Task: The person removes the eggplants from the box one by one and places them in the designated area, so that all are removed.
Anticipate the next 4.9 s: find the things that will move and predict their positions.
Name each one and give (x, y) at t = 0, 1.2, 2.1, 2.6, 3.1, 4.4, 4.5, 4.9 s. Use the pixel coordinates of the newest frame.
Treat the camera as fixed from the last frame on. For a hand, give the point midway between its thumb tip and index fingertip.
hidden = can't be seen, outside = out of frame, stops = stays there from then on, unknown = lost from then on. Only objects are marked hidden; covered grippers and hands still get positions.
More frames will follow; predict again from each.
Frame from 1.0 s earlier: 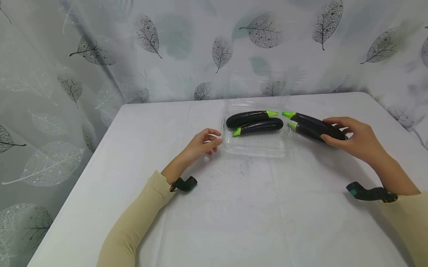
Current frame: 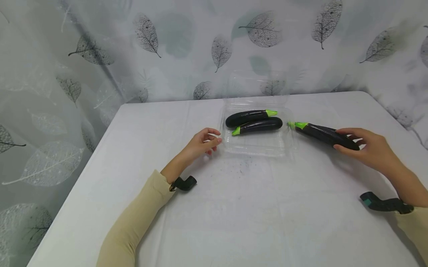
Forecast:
dark purple eggplant with green stem: (328, 136) (323, 146) (331, 152) stops
right hand: (339, 141) (331, 149) (330, 144) (321, 139) (308, 133) (270, 129) (268, 129) (265, 129)

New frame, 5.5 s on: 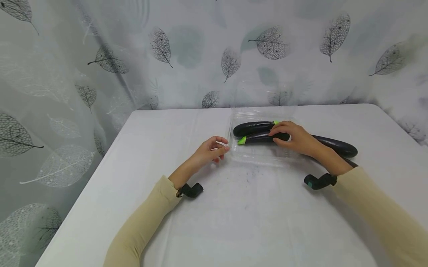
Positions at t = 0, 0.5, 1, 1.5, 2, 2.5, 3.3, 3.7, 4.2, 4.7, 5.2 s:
slender dark eggplant with green stem: (263, 138) (264, 140) (264, 140) (264, 140) (264, 138) (265, 136) (267, 134) (271, 130) (276, 126) (287, 123) (302, 122)
right hand: (274, 138) (273, 140) (275, 141) (274, 142) (274, 141) (275, 139) (278, 137) (281, 134) (288, 131) (299, 128) (314, 127)

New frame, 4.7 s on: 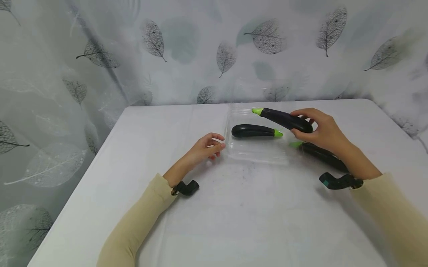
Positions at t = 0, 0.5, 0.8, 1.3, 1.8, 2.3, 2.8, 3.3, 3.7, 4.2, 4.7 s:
slender dark eggplant with green stem: (284, 119) (298, 119) (310, 118) (320, 118) (321, 118) (327, 121) (329, 124) (328, 131) (332, 131) (331, 132) (328, 131)
right hand: (295, 124) (310, 123) (321, 123) (331, 122) (333, 122) (337, 124) (338, 125) (337, 128) (338, 128) (337, 128) (329, 128)

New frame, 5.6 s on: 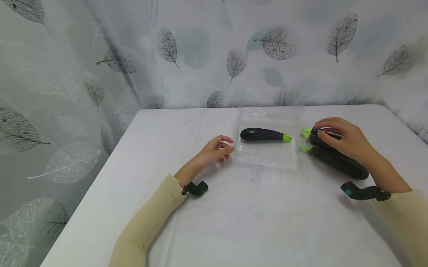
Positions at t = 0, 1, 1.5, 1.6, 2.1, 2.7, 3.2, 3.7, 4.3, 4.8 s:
right hand: (319, 132) (287, 136) (279, 135) (278, 135) (272, 133) (272, 135) (271, 137) (273, 136) (275, 136) (279, 134)

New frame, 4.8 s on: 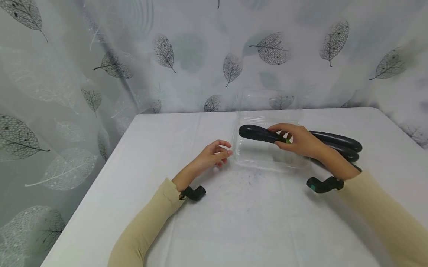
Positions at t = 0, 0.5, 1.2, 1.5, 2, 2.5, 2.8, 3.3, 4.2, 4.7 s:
dark eggplant with green stem: (265, 134) (270, 133) (285, 134) (293, 137) (306, 142) (318, 148) (326, 152) (333, 157) (338, 165) (340, 172)
right hand: (274, 137) (281, 137) (296, 139) (305, 142) (318, 147) (330, 154) (338, 159) (347, 165) (353, 174) (355, 182)

